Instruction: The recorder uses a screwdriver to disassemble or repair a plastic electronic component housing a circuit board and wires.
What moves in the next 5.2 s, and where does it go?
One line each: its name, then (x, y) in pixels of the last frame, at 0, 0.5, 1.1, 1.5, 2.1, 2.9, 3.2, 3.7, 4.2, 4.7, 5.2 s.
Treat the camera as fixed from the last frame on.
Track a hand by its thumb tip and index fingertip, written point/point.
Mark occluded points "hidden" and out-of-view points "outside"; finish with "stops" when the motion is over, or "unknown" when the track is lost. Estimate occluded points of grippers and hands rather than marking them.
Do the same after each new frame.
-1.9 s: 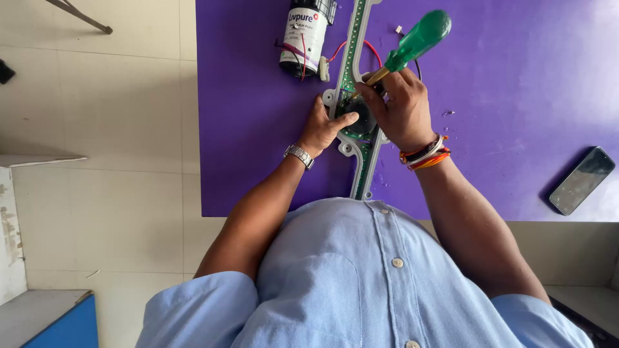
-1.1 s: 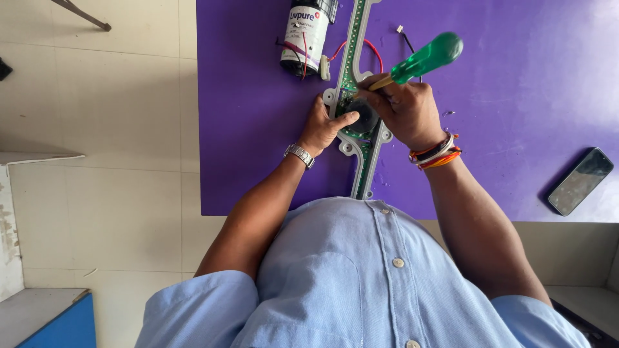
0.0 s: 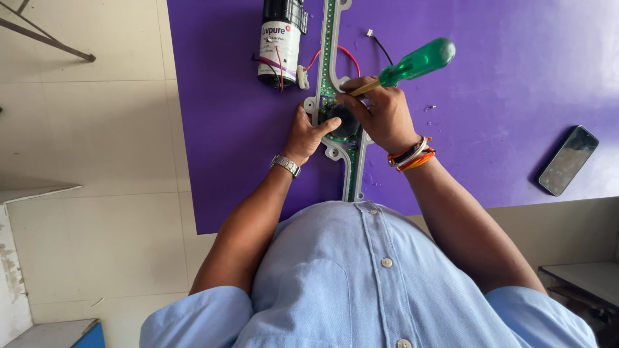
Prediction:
green-handled screwdriver: (381, 81) (381, 87) (438, 45) (497, 67) (461, 103) stops
small metal screw: hidden hidden hidden (401, 138) (401, 138) (386, 134) (354, 146) hidden hidden hidden hidden
left hand: (338, 120)/(324, 100) (338, 120)/(327, 101) (337, 123)/(322, 102) (338, 124)/(323, 103) (337, 123)/(322, 104) (337, 123)/(322, 105) (340, 125)/(323, 104) (339, 128)/(330, 109) (343, 131)/(336, 115) (340, 136)/(334, 122) (335, 132)/(333, 114)
right hand: (342, 98)/(346, 86) (343, 103)/(343, 94) (376, 75)/(379, 65) (476, 110)/(479, 115) (438, 141)/(447, 137) (392, 135)/(394, 131) (360, 162)/(359, 152) (353, 168)/(353, 160) (352, 168)/(352, 158) (351, 171)/(351, 162) (349, 171)/(350, 165)

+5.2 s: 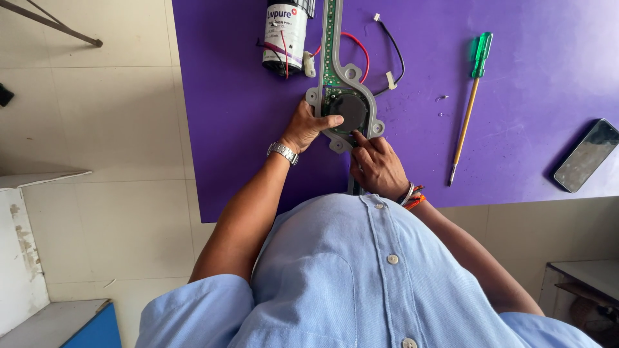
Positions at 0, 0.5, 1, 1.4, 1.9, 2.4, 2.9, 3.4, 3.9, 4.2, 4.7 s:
small metal screw: hidden hidden hidden hidden hidden hidden hidden (407, 144) (372, 131) (378, 128) (364, 128)
right hand: (355, 160)/(356, 154) (356, 162)/(357, 155) (379, 150)/(382, 144) (388, 120)/(384, 107) (361, 140)/(379, 119) (360, 141)/(378, 125) (361, 140)/(378, 125) (412, 142)/(410, 134) (386, 133)/(381, 127) (384, 129)/(382, 125) (365, 138)/(367, 128)

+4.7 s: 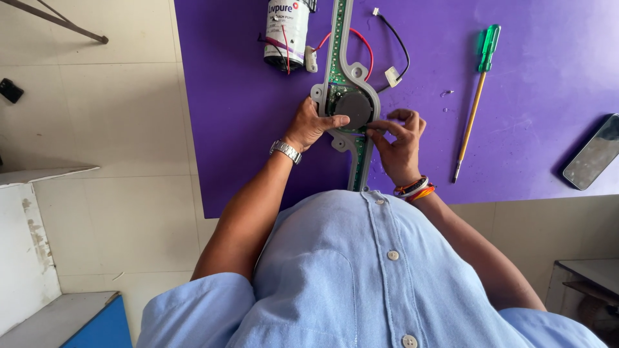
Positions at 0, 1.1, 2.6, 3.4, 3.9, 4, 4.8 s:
green-handled screwdriver: (480, 86) (480, 86) (472, 74) (432, 81) (424, 86) (421, 93) (406, 109)
left hand: (347, 120)/(332, 104) (345, 121)/(338, 103) (343, 109)/(333, 89) (342, 112)/(335, 92) (342, 112)/(335, 93) (342, 111)/(337, 94) (343, 112)/(331, 90)
right hand: (368, 136)/(369, 127) (361, 132)/(364, 126) (397, 108)/(416, 100) (379, 111)/(393, 100) (379, 112)/(380, 99) (377, 115)/(378, 104) (364, 122)/(376, 117)

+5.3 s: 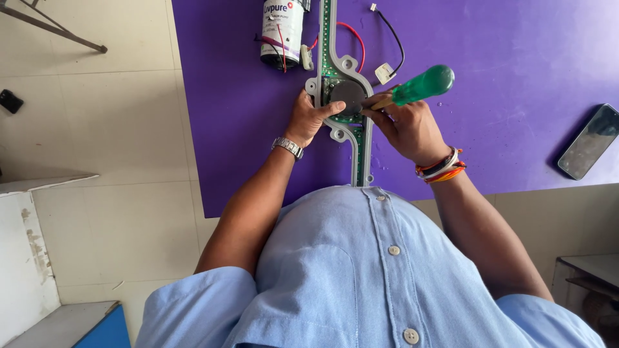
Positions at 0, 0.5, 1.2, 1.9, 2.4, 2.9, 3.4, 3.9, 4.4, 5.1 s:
green-handled screwdriver: (394, 98) (386, 100) (397, 95) (392, 101) (383, 104) (382, 104) (388, 105) (392, 106) (395, 111) (439, 93)
right hand: (367, 114)/(368, 105) (362, 115)/(359, 96) (364, 112)/(367, 99) (363, 113)/(369, 105) (366, 116)/(367, 110) (362, 116)/(371, 111) (368, 118)/(366, 109) (363, 118)/(370, 111) (374, 122)/(371, 107) (396, 104)/(399, 99)

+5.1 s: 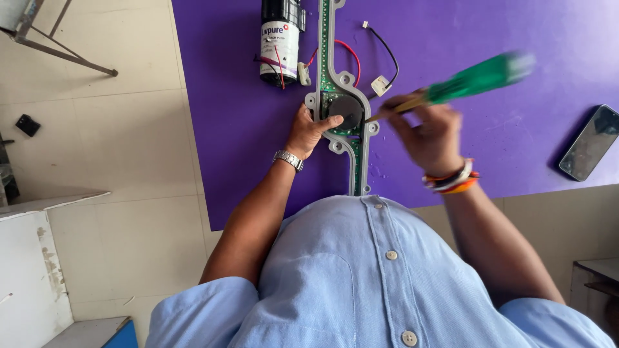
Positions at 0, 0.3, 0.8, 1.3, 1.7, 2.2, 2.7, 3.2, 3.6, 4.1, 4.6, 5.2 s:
green-handled screwdriver: (427, 98) (534, 15) (471, 85) (468, 81) stops
small metal screw: (438, 93) (438, 93) (438, 93) (438, 93) (438, 93) (410, 93) (370, 92) (340, 99) (336, 99) (330, 120) (321, 135) (325, 125)
left hand: (340, 119)/(328, 100) (340, 119)/(329, 98) (341, 118)/(331, 100) (340, 120)/(328, 99) (338, 120)/(330, 100) (337, 119)/(329, 101) (336, 115)/(329, 97) (328, 114)/(329, 105) (326, 130)/(326, 112) (325, 133)/(309, 114) (338, 143)/(336, 133) (332, 130)/(331, 125)
right hand: (386, 110)/(389, 104) (520, 27)/(508, 36) (463, 103)/(474, 105) (442, 98)/(443, 89) (438, 96)/(440, 93) (438, 94)/(439, 96) (380, 96)/(378, 88) (357, 100)/(357, 92) (357, 101)/(358, 93) (355, 123)/(356, 103) (342, 137)/(343, 114) (357, 141)/(351, 112)

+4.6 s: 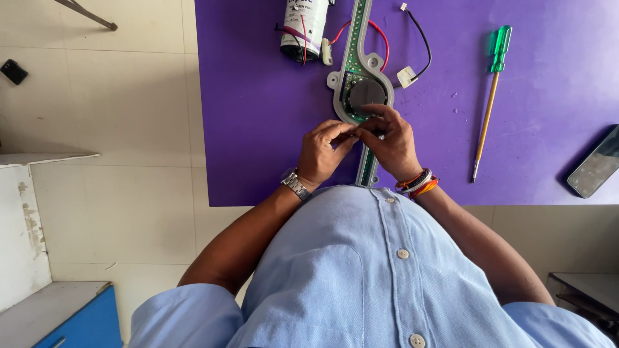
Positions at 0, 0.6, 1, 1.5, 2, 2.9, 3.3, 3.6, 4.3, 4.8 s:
green-handled screwdriver: (494, 87) (494, 87) (494, 87) (494, 87) (494, 87) (494, 87) (494, 92) (488, 68) (401, 94) (383, 100)
small metal screw: (355, 130) (353, 120) (350, 110) (350, 112) (348, 113) hidden hidden hidden hidden hidden
left hand: (356, 137)/(356, 126) (351, 123)/(350, 118) (349, 115)/(346, 108) (349, 115)/(347, 109) (348, 114)/(345, 107) stops
right hand: (360, 132)/(365, 107) (375, 138)/(373, 106) (390, 121)/(395, 101) (380, 124)/(387, 98) (378, 128)/(385, 100) (458, 111)/(484, 95) (484, 120)/(495, 120) (470, 92)/(472, 90) (370, 108)/(377, 101) (363, 114)/(367, 95)

